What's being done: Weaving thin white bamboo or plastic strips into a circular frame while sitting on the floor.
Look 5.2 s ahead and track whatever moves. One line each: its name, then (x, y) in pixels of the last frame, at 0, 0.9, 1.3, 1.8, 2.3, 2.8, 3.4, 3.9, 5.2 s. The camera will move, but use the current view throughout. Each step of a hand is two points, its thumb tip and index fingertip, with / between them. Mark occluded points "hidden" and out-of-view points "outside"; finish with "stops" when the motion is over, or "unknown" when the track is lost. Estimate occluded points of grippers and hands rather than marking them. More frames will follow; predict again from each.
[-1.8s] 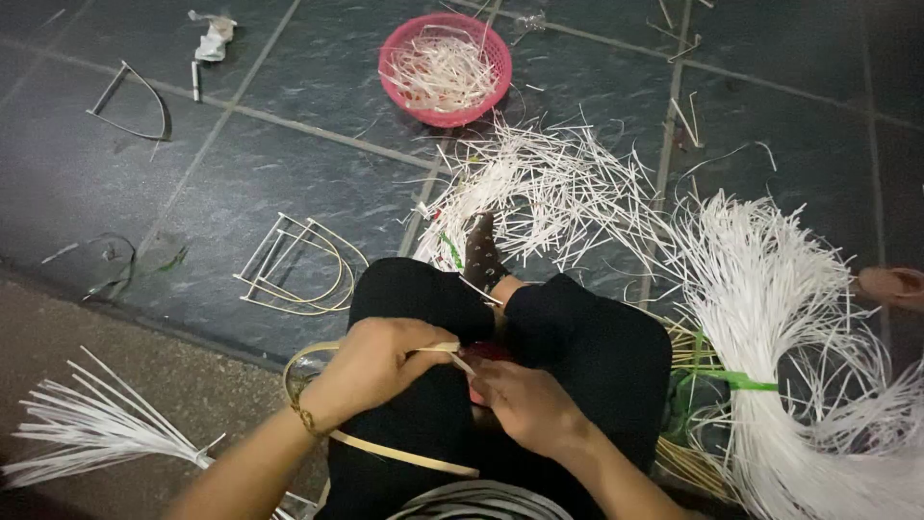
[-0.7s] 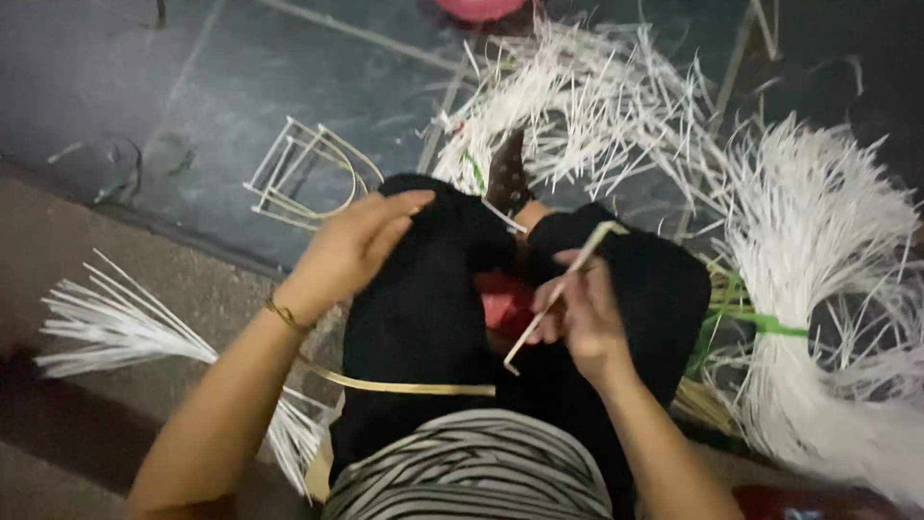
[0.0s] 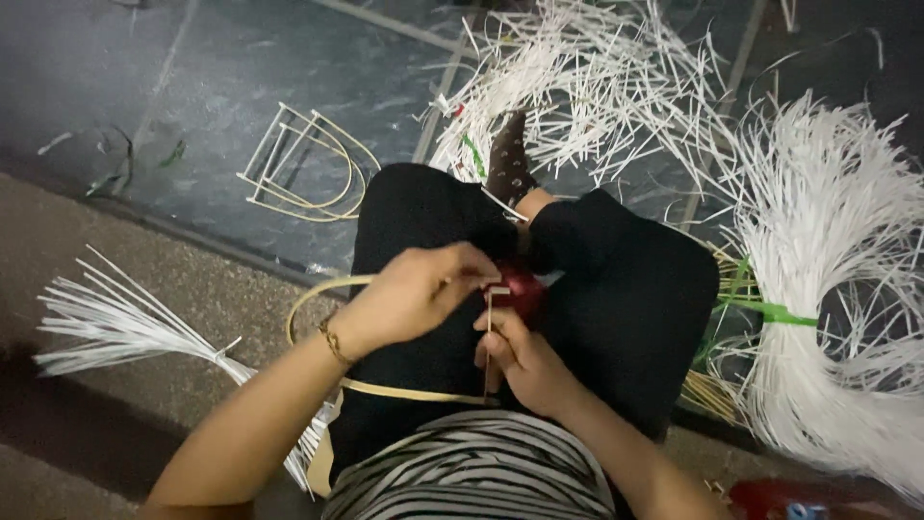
curved U-shaped bamboo strip: (292, 321) (330, 293) (365, 254) (449, 261) (445, 263) (322, 293) (294, 338) stops
short bamboo stick with hooked ends: (488, 344) (493, 341) (484, 327) (453, 327) (454, 322) (468, 343) (488, 357) (495, 357) (494, 362)
long white plastic strip: hidden hidden hidden hidden hidden (528, 284) (523, 269) (577, 299) (605, 403)
left hand: (478, 277)/(492, 267) (496, 311)/(501, 290) (479, 265)/(477, 250) (448, 269)/(454, 259) (449, 269)/(452, 254) (455, 285)/(450, 271) (489, 309)/(490, 290) (492, 300)/(489, 286) (499, 306)/(507, 292)
right hand: (488, 336)/(480, 329) (478, 336)/(467, 323) (691, 376)/(688, 370) (688, 370)/(685, 366) (693, 246)/(688, 240) (640, 303)/(629, 296) (632, 240)/(627, 237) (802, 389)/(802, 388) (517, 333)/(522, 315)

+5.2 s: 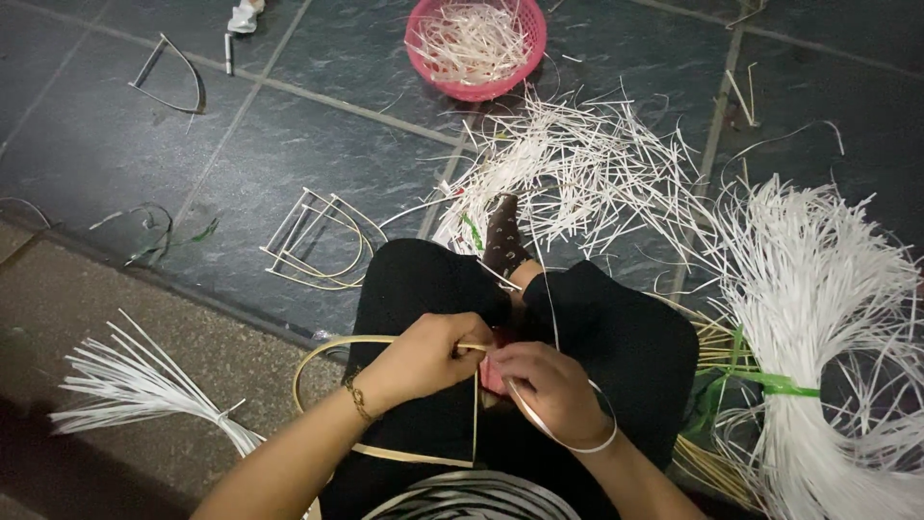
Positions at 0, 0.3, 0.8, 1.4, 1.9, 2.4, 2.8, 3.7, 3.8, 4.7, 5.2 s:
curved U-shaped bamboo strip: (297, 384) (297, 385) (296, 386) (298, 386) (298, 386) (307, 380) (315, 382) (295, 386) (299, 382) (300, 398) (335, 452)
long white plastic strip: (577, 449) (587, 449) (590, 453) (589, 434) (500, 297) (511, 287) (578, 360) (549, 325) (542, 332) (564, 306) (516, 286)
left hand: (480, 356)/(488, 343) (482, 357)/(487, 345) (482, 356)/(487, 345) (479, 358)/(486, 347) (471, 365)/(478, 352) (492, 364)/(488, 356) (503, 377)/(494, 368) (474, 348)/(479, 339) (475, 355)/(502, 345) (478, 387)/(487, 382) (456, 362)/(459, 357)
right hand: (498, 382)/(500, 364) (500, 384)/(500, 367) (503, 385)/(504, 369) (498, 367)/(498, 356) (487, 357)/(476, 356) (508, 341)/(510, 333) (507, 359)/(501, 351) (478, 391)/(472, 377) (480, 402)/(482, 391) (491, 357)/(499, 358) (469, 380)/(470, 370)

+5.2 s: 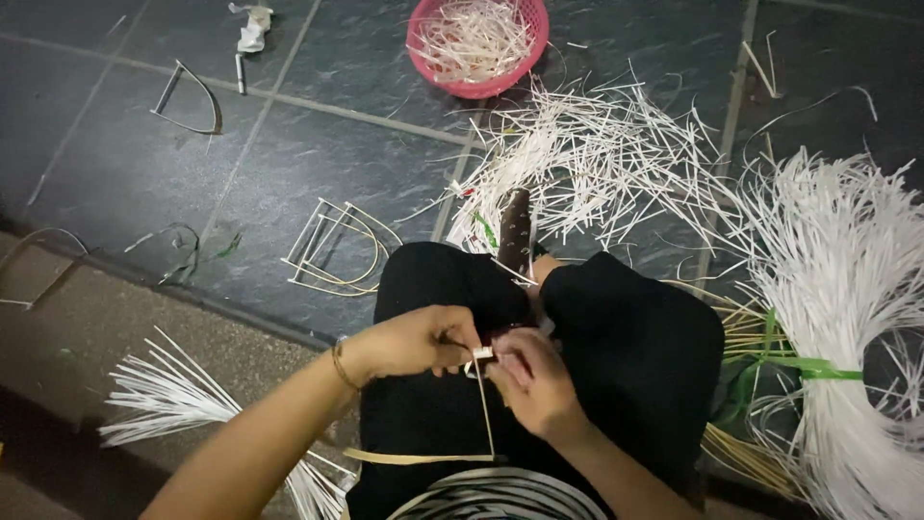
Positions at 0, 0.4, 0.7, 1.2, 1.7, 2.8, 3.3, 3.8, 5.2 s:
curved U-shaped bamboo strip: (354, 454) (355, 457) (351, 461) (308, 409) (322, 408) (321, 420) (337, 465) (340, 469) (324, 461)
short bamboo stick with hooked ends: (484, 404) (490, 409) (482, 394) (491, 402) (501, 418) (497, 415) (496, 362) (541, 357) (524, 396)
long white plastic strip: (525, 282) (507, 309) (627, 334) (624, 351) (582, 292) (495, 394) (529, 290) (497, 313) (452, 392)
left hand: (469, 361)/(471, 356) (480, 363)/(478, 357) (465, 339)/(459, 337) (485, 350)/(471, 341) (494, 377)/(494, 365) (482, 375)/(490, 354) (464, 312)/(464, 319) (469, 340)/(471, 337) (443, 360)/(437, 356)
right hand: (483, 378)/(484, 369) (503, 381)/(504, 367) (913, 334)/(892, 338) (513, 333)/(504, 363) (480, 318)/(489, 328) (514, 330)/(507, 338) (641, 357)/(630, 334) (470, 393)/(466, 381) (463, 408)/(453, 432)

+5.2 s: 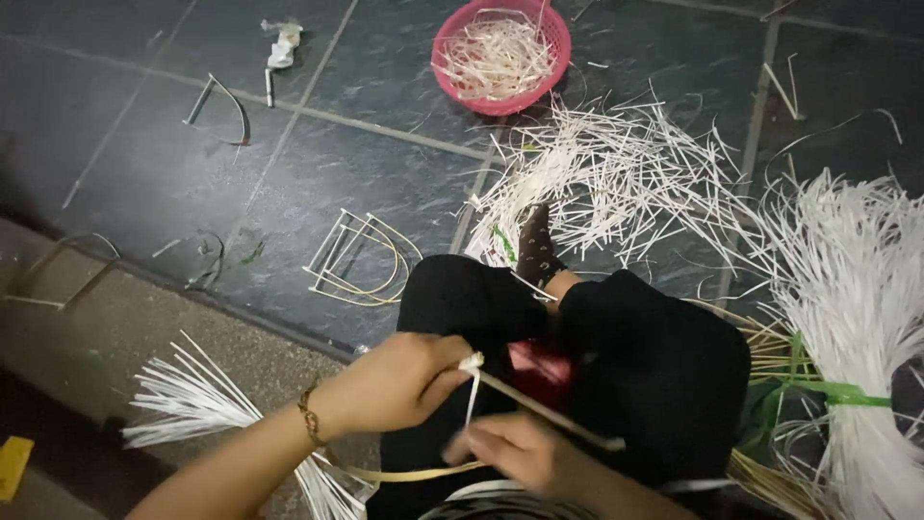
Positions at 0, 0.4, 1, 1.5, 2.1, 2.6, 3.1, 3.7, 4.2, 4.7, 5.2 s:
curved U-shaped bamboo strip: (344, 468) (342, 472) (357, 461) (366, 450) (364, 475) (340, 469) (347, 430) (389, 452) (368, 445) (370, 448) (386, 460)
short bamboo stick with hooked ends: (544, 412) (536, 402) (548, 383) (564, 430) (546, 419) (531, 378) (524, 370) (539, 426) (552, 439) (550, 436) (556, 445)
long white plastic strip: (471, 404) (510, 371) (510, 403) (521, 378) (510, 351) (633, 395) (564, 437) (515, 391) (523, 373) (521, 370) (498, 406)
left hand: (463, 372)/(457, 367) (473, 399)/(464, 384) (483, 387)/(466, 379) (489, 407)/(491, 402) (476, 371)/(471, 378) (476, 377)/(464, 366) (456, 342)/(446, 332) (477, 403)/(475, 396) (492, 418)/(482, 398) (494, 415)/(495, 397) (490, 413)/(485, 400)
right hand: (481, 421)/(470, 445) (527, 380)/(517, 387) (540, 423)/(526, 422) (542, 360)/(528, 350) (532, 349)/(525, 366) (499, 433)/(488, 418) (677, 412)/(665, 381) (526, 391)/(533, 411) (543, 370)/(532, 383) (535, 369)/(529, 377) (511, 407)/(501, 405)

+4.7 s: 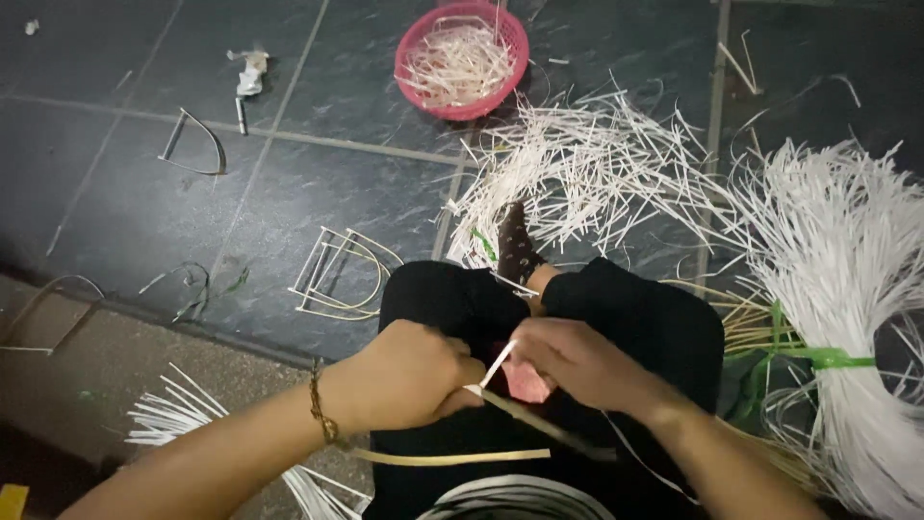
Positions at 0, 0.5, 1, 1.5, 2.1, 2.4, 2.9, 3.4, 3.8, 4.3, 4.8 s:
curved U-shaped bamboo strip: (354, 454) (372, 464) (363, 461) (360, 465) (355, 468) stops
short bamboo stick with hooked ends: (531, 420) (540, 429) (523, 427) (528, 440) (531, 423) (504, 378) (511, 381) (509, 388) (501, 456) (518, 429) (516, 430)
long white plastic strip: (500, 360) (482, 397) (502, 358) (490, 413) (491, 417) (490, 408) (484, 415) (485, 411) (494, 448) (495, 416) (513, 388)
left hand: (475, 407)/(475, 389) (471, 406)/(466, 393) (474, 410)/(467, 397) (481, 434)/(459, 418) (478, 409)/(467, 402) (462, 381)/(451, 376) (475, 386)/(454, 382) (469, 389)/(452, 381) (480, 463)/(464, 442) (483, 426)/(471, 415) (488, 426)/(479, 410)
right hand: (514, 357)/(510, 366) (496, 398)/(487, 397) (516, 371)/(517, 388) (505, 401)/(491, 373) (511, 444)/(503, 441) (519, 439)/(496, 418) (514, 459)/(492, 448) (502, 451)/(493, 448) (511, 422)/(515, 436) (513, 426)/(507, 434) (531, 391)/(521, 386)

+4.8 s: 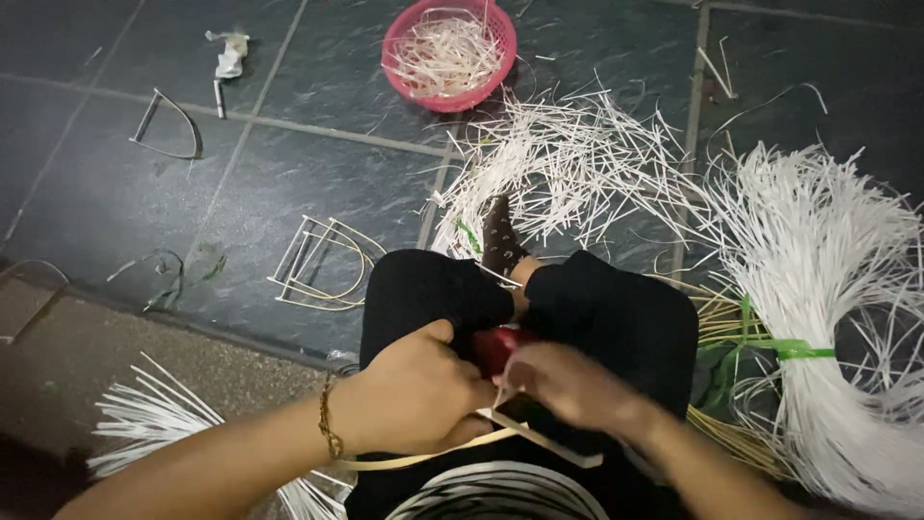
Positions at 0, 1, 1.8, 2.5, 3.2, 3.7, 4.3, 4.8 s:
curved U-shaped bamboo strip: (349, 464) (351, 464) (320, 396) (318, 390) (312, 387) (302, 404) (301, 395) (300, 392)
short bamboo stick with hooked ends: (508, 423) (493, 400) (487, 418) (486, 408) (474, 380) (448, 425) (443, 373) (442, 382)
long white plastic strip: (505, 383) (519, 353) (505, 396) (487, 410) (488, 426) (495, 432) (487, 415) (486, 421)
left hand: (481, 419)/(472, 403) (481, 411)/(471, 393) (478, 430)/(463, 416) (479, 417)/(470, 407) (477, 398)/(466, 390) (476, 462)/(463, 444) (468, 404)/(456, 396) (477, 406)/(467, 399)
right hand: (522, 386)/(511, 381) (537, 369)/(524, 372) (520, 410)/(528, 426) (504, 425)/(489, 430) (510, 457)/(492, 455) (508, 415)/(519, 435) (515, 443)/(496, 447) (498, 445)/(484, 452)

